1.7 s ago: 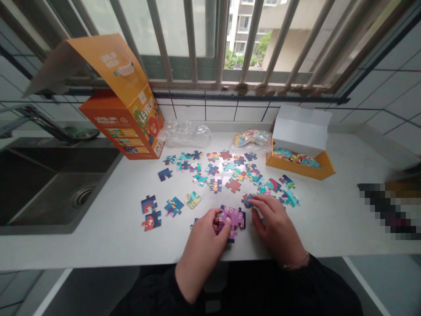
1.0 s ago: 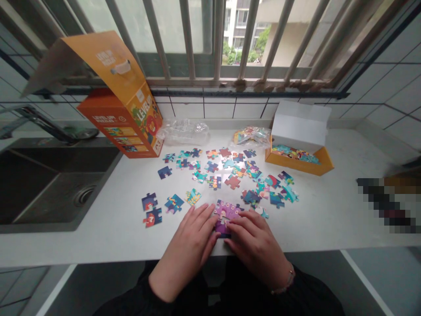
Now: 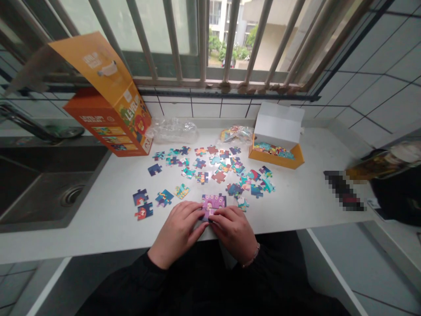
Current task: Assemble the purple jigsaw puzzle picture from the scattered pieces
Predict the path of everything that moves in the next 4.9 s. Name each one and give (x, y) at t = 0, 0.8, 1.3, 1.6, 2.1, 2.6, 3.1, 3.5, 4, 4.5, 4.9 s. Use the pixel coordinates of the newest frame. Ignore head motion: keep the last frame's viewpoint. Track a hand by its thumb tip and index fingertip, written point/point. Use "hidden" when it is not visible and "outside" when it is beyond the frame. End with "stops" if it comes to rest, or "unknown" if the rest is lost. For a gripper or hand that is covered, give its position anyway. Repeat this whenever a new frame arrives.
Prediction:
purple puzzle piece with dark edge: (212, 215) (209, 216) (207, 216) (206, 217) (206, 218) (206, 218) (207, 220) (208, 219) (208, 219) (209, 220) (208, 226)
left hand: (204, 223)/(207, 215) (203, 223)/(209, 215) (200, 224)/(207, 216) (199, 226)/(206, 216) (198, 230)/(205, 217) (200, 229)/(207, 217) (202, 227)/(207, 214) (202, 227)/(207, 214) (204, 228)/(206, 213) (203, 228)/(205, 216) (205, 233)/(205, 222)
right hand: (212, 222)/(208, 219) (212, 226)/(211, 224) (210, 225)/(203, 212) (210, 226)/(202, 212) (210, 226)/(203, 214) (212, 226)/(205, 217) (213, 225)/(207, 218) (215, 225)/(210, 220) (222, 223)/(217, 222) (221, 223)/(216, 222) (218, 224)/(215, 224)

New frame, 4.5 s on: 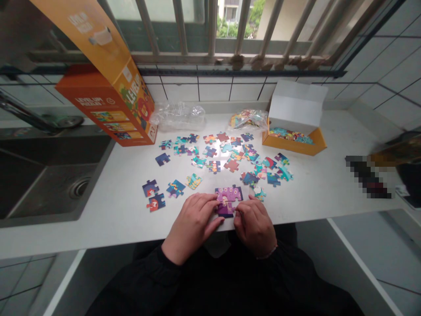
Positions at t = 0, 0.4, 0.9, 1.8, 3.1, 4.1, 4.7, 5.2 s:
purple puzzle piece with dark edge: (225, 210) (225, 216) (223, 219) (218, 211) (187, 201) hidden hidden hidden
teal and pink puzzle piece: (261, 169) (261, 169) (261, 169) (261, 169) (263, 169) (243, 182) (219, 207) (218, 206)
blue puzzle piece with turquoise markings: (175, 188) (175, 188) (175, 188) (169, 184) (162, 180) stops
navy puzzle piece with yellow figure: hidden hidden hidden (200, 205) hidden (170, 194) stops
left hand: (220, 218)/(221, 206) (223, 224)/(222, 212) (223, 225)/(222, 209) (201, 204)/(204, 192) (188, 200)/(188, 196) (210, 206)/(211, 194) (211, 209)/(213, 207) (207, 209)/(216, 197)
right hand: (239, 213)/(235, 213) (236, 214)/(233, 214) (231, 218)/(230, 219) (227, 220)/(223, 215) (261, 174)/(264, 167) (245, 183)/(243, 177) (223, 206)/(221, 198) (224, 215)/(224, 206)

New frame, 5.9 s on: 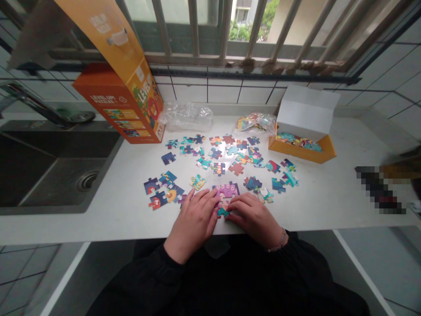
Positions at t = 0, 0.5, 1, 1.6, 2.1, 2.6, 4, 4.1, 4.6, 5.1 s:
purple puzzle piece with dark edge: (182, 200) (182, 200) (182, 200) (182, 200) (182, 200) (189, 208) (232, 227) (234, 222) (232, 223) (229, 224)
left hand: (215, 211)/(222, 200) (217, 212)/(221, 203) (218, 212)/(223, 201) (217, 216)/(210, 225) (218, 220)/(209, 231) (201, 223)/(201, 216) (209, 239)/(225, 228) (211, 232)/(226, 223) (214, 224)/(225, 217) (218, 221)/(227, 213)
right hand: (227, 216)/(228, 212) (228, 213)/(223, 205) (230, 212)/(225, 208) (231, 209)/(231, 210) (230, 209)/(231, 210) (231, 210)/(232, 211) (233, 227)/(229, 207) (231, 231)/(228, 206) (234, 220)/(227, 204) (230, 220)/(227, 216)

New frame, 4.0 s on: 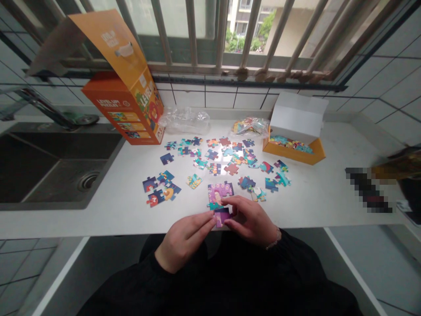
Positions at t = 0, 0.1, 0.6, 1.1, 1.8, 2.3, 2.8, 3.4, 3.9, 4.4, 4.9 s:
purple puzzle piece with dark edge: (222, 217) (224, 213) (224, 214) (221, 215) (230, 199) (223, 196) (224, 198) (225, 204) stops
dark blue and teal puzzle piece: (247, 183) (247, 183) (247, 183) (247, 183) (247, 183) (247, 183) (247, 183) (247, 183) (247, 183) (247, 185) (238, 190)
left hand: (203, 232)/(218, 221) (205, 226)/(219, 216) (208, 219)/(218, 212) (212, 217)/(220, 209) (216, 213)/(224, 202) (217, 213)/(223, 202) (220, 216)/(226, 201) (223, 218)/(228, 202) (221, 216)/(226, 202) (216, 213)/(221, 201) (217, 213)/(221, 202)
right hand: (226, 222)/(222, 203) (224, 225)/(222, 202) (227, 215)/(221, 200) (224, 216)/(221, 212) (243, 214)/(231, 207) (234, 210)/(227, 207) (234, 208)/(227, 209) (242, 203)/(233, 194) (243, 197)/(237, 195) (245, 190)/(249, 182) (237, 196)/(240, 190)

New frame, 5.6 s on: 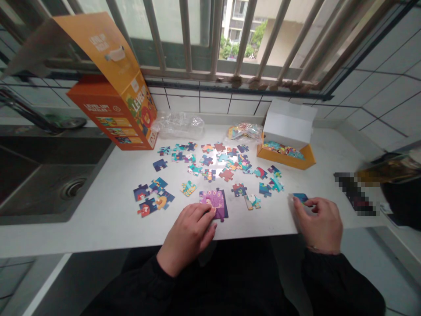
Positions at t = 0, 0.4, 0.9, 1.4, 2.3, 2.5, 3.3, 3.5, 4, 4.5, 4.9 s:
blue puzzle piece with turquoise markings: (158, 185) (158, 185) (158, 185) (159, 185) (179, 176) (208, 187) stops
left hand: (212, 225)/(217, 213) (214, 226)/(217, 215) (205, 222)/(208, 214) (165, 187)/(156, 182) (177, 174)/(171, 173) (203, 183)/(199, 182) (202, 189)/(202, 190) (201, 187)/(202, 189) (209, 209)/(212, 201) stops
right hand: (294, 199)/(303, 206) (293, 200)/(298, 206) (295, 202)/(300, 208) (296, 201)/(300, 208) (296, 201)/(300, 208) (296, 201)/(300, 208) (296, 201)/(300, 207) (296, 201)/(300, 208) (297, 201)/(300, 207) (295, 201)/(299, 207) (258, 196)/(261, 197)

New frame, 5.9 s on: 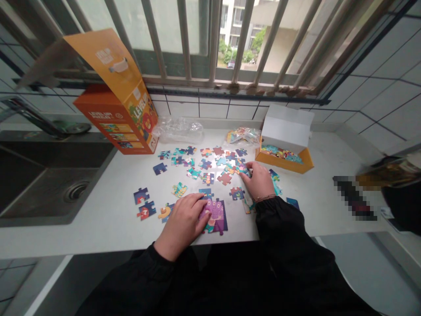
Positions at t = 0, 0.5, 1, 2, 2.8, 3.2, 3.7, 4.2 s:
purple, teal and white puzzle piece: (244, 169) (245, 168) (248, 168) (223, 236) (223, 240) (225, 240) (225, 238) (225, 236)
left hand: (208, 213)/(209, 204) (207, 212)/(209, 204) (204, 209)/(208, 202) (207, 216)/(211, 208) (217, 248)/(221, 236) (217, 249)/(221, 233) (211, 244)/(216, 229) (215, 246)/(221, 226)
right hand: (243, 173)/(245, 167) (243, 173)/(245, 164) (247, 167)/(247, 162) (226, 236)/(232, 237) (228, 244)/(229, 239) (232, 249)/(230, 239) (234, 247)/(232, 238) (234, 245)/(232, 238)

